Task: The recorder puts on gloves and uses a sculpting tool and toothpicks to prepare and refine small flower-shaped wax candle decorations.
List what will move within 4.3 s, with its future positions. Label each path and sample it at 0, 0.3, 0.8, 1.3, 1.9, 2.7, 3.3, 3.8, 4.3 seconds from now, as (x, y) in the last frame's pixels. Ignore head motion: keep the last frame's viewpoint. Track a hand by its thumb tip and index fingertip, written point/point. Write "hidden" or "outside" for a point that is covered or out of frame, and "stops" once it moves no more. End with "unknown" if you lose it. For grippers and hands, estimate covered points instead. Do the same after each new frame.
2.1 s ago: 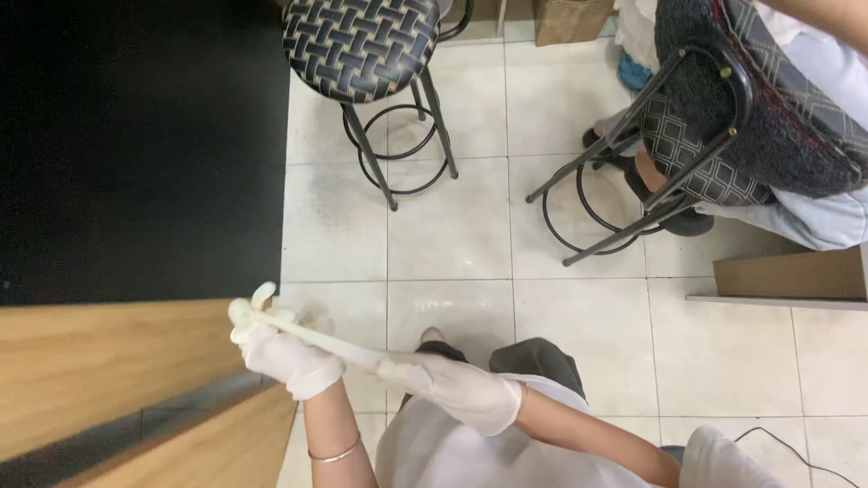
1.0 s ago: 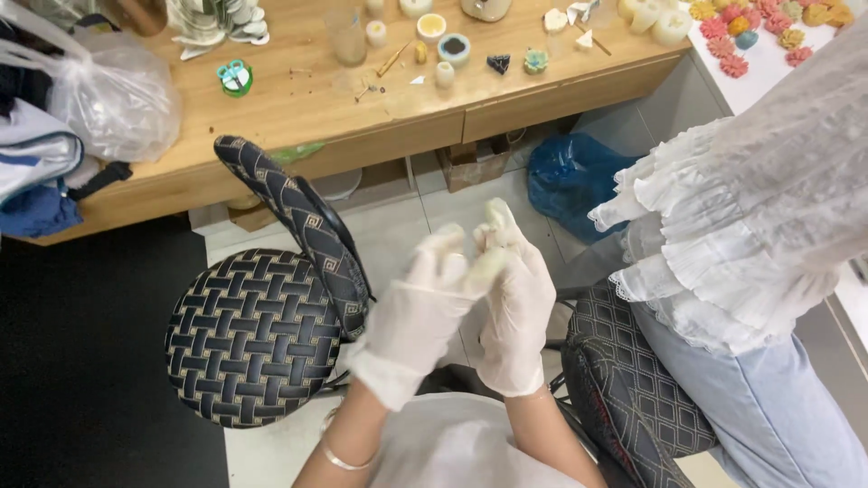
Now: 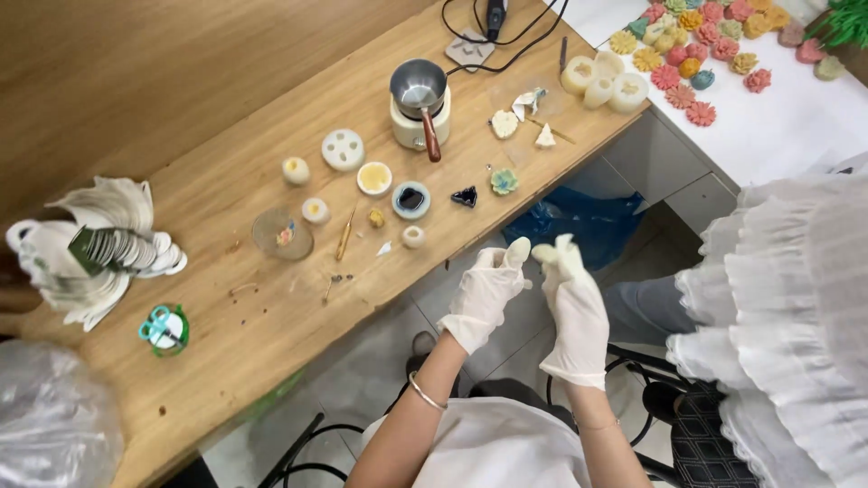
white latex glove: hidden hidden (289, 181) (384, 53) outside outside stops
left hand: (523, 246)/(521, 264) (479, 188)/(499, 186) (251, 115)/(292, 130) unknown
right hand: (555, 290)/(558, 261) (490, 238)/(482, 203) (471, 218)/(431, 211) (504, 91)/(486, 45) outside (386, 124)/(375, 132) outside outside outside

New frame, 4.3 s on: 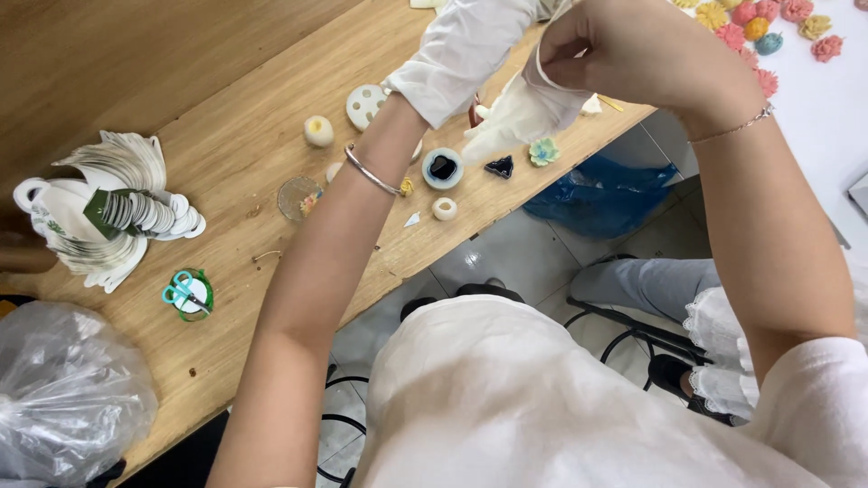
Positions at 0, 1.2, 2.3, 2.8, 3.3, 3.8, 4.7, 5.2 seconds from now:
left hand: (516, 22)/(516, 33) (585, 228)/(581, 225) (600, 268)/(585, 247) (588, 282)/(575, 271) (581, 164)/(587, 167) (566, 178)/(554, 151) (631, 283)/(614, 274) (644, 317)/(641, 306)
right hand: (557, 71)/(548, 59) (611, 175)/(612, 156) (618, 196)/(578, 177) (649, 210)/(605, 187) (648, 244)/(610, 220) (651, 215)/(617, 179) (637, 185)/(607, 136) (742, 168)/(712, 112)

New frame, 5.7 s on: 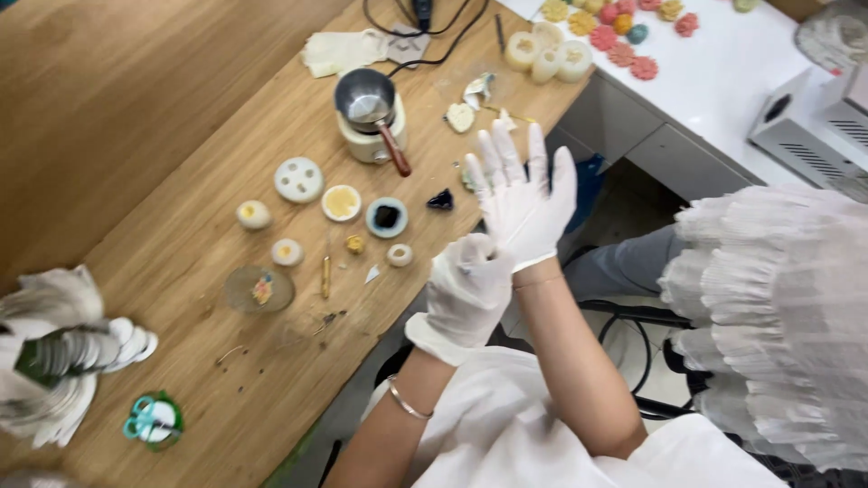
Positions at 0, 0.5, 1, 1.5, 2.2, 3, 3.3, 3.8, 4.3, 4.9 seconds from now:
short candle wick: (231, 354) (231, 354) (231, 354) (231, 354) (231, 354) (231, 354) (190, 366) (182, 337) (214, 299) (204, 293)
left hand: (505, 259)/(501, 265) (505, 314)/(503, 313) (459, 276)/(447, 289) (479, 283)/(472, 277) (309, 347)/(297, 356) (289, 360)/(274, 362) (195, 382)/(173, 376) (180, 349)/(171, 350) (190, 316)/(189, 308) (168, 311)/(167, 297)
right hand: (569, 150)/(534, 118) (548, 183)/(509, 142) (409, 225)/(421, 189) (422, 236)/(427, 202) (390, 221)/(379, 237) (401, 305)/(369, 286) (381, 349)/(338, 330) (235, 330)/(203, 294) (234, 301)/(222, 300) (215, 290)/(216, 293)

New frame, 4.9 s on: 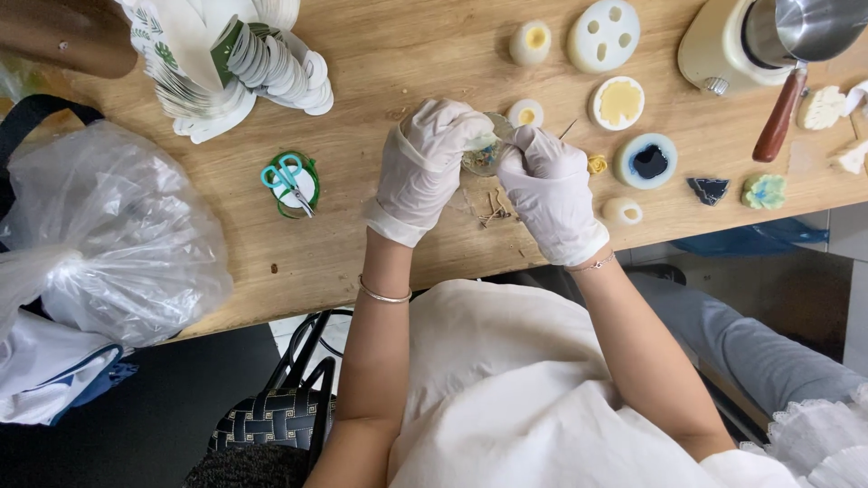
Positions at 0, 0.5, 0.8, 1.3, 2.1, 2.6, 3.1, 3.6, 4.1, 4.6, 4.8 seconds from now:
short candle wick: (499, 140) (472, 54) (500, 101) (503, 129) (504, 145) (450, 86) (526, 143) (509, 164) (512, 152) (503, 192) (506, 181)
left hand: (467, 139)/(485, 128) (418, 85)/(428, 79) (468, 117)/(461, 119) (465, 148)/(471, 145) (453, 154)/(472, 142) (420, 105)/(426, 104) (479, 143)/(483, 154) (466, 175)/(482, 138) (482, 150)/(480, 158) (479, 176)/(489, 198) (491, 181)/(489, 187)
right hand: (515, 148)/(515, 152) (511, 158)/(508, 159) (496, 159)/(507, 126) (502, 146)/(498, 135) (503, 153)/(494, 152) (501, 164)/(506, 160) (516, 143)/(518, 124) (521, 146)/(518, 155) (555, 160)/(565, 98) (540, 163)/(505, 144) (529, 177)/(517, 176)

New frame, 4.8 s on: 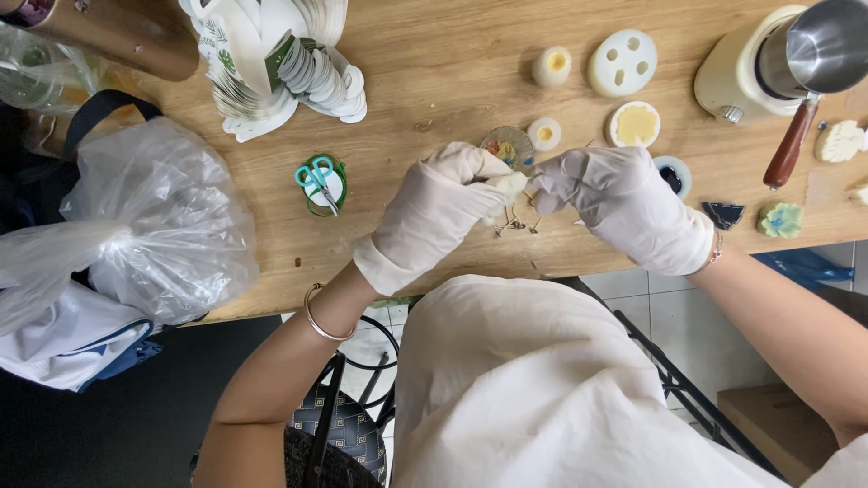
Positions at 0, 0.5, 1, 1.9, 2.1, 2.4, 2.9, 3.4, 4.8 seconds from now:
short candle wick: (526, 180) (515, 170) (507, 202) (517, 210) (518, 199) (501, 219) (523, 272) hidden hidden
wooden-handled needle tool: (551, 183) (551, 183) (551, 183) (551, 183) (551, 183) (551, 183) (551, 183) (551, 183) (777, 285)
small yellow wax rose: (618, 185) (618, 185) (618, 185) (618, 185) (618, 185) (618, 185) (618, 185) (618, 185) (638, 180)
left hand: (513, 187)/(510, 193) (482, 199)/(503, 180) (499, 207)/(499, 218) (499, 219)/(510, 201) (506, 203)/(503, 209) (495, 221)/(494, 236) (519, 271)/(524, 255) (545, 231)/(538, 230) (639, 197)/(643, 156)
right hand: (549, 186)/(538, 185) (582, 168)/(561, 182) (540, 219)/(531, 201) (546, 209)/(534, 235) (585, 213)/(574, 211) (524, 218)/(523, 216) (538, 268)/(530, 281) (622, 246)/(628, 236) (831, 300)/(828, 286)

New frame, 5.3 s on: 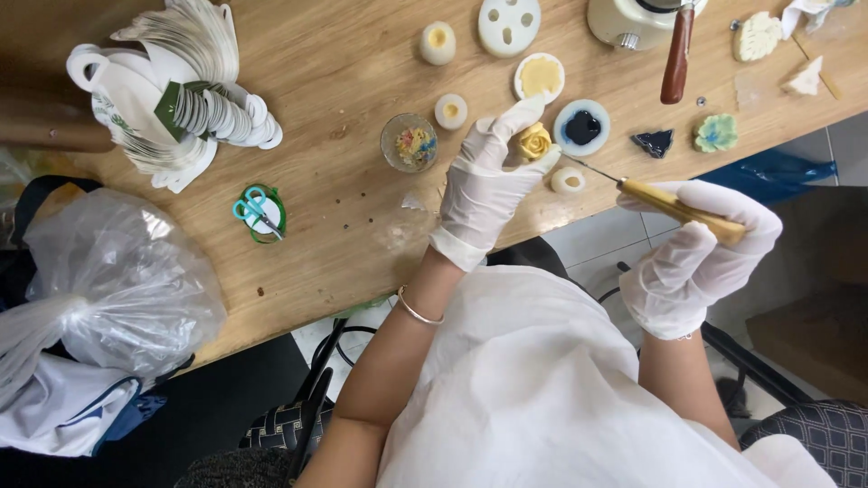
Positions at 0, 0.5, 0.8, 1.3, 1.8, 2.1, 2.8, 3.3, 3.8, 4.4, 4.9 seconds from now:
wooden-handled needle tool: (658, 199) (667, 154) (648, 165) (701, 192) (557, 166) (441, 146) (422, 169) (425, 170) (434, 179) (429, 168) (425, 178)
small yellow wax rose: (534, 141) (433, 141) (439, 181) (546, 168) (523, 140) stops
left hand: (552, 157)/(533, 107) (465, 147)/(435, 115) (471, 187)/(447, 157) (551, 178)/(543, 144) (493, 181)/(493, 136) (449, 163)/(463, 151) (415, 143)/(434, 138) (410, 126)/(434, 123) (395, 112)/(418, 104) (419, 137)/(448, 129) (405, 128)/(436, 123)
right hand: (688, 238)/(704, 196) (718, 149)/(698, 161) (714, 152)/(674, 150) (743, 197)/(720, 188) (571, 182)/(559, 163) (457, 170)/(456, 157) (430, 191)/(433, 176) (430, 191)/(433, 174) (440, 200)/(448, 192) (436, 195)/(443, 188) (434, 205)/(444, 198)

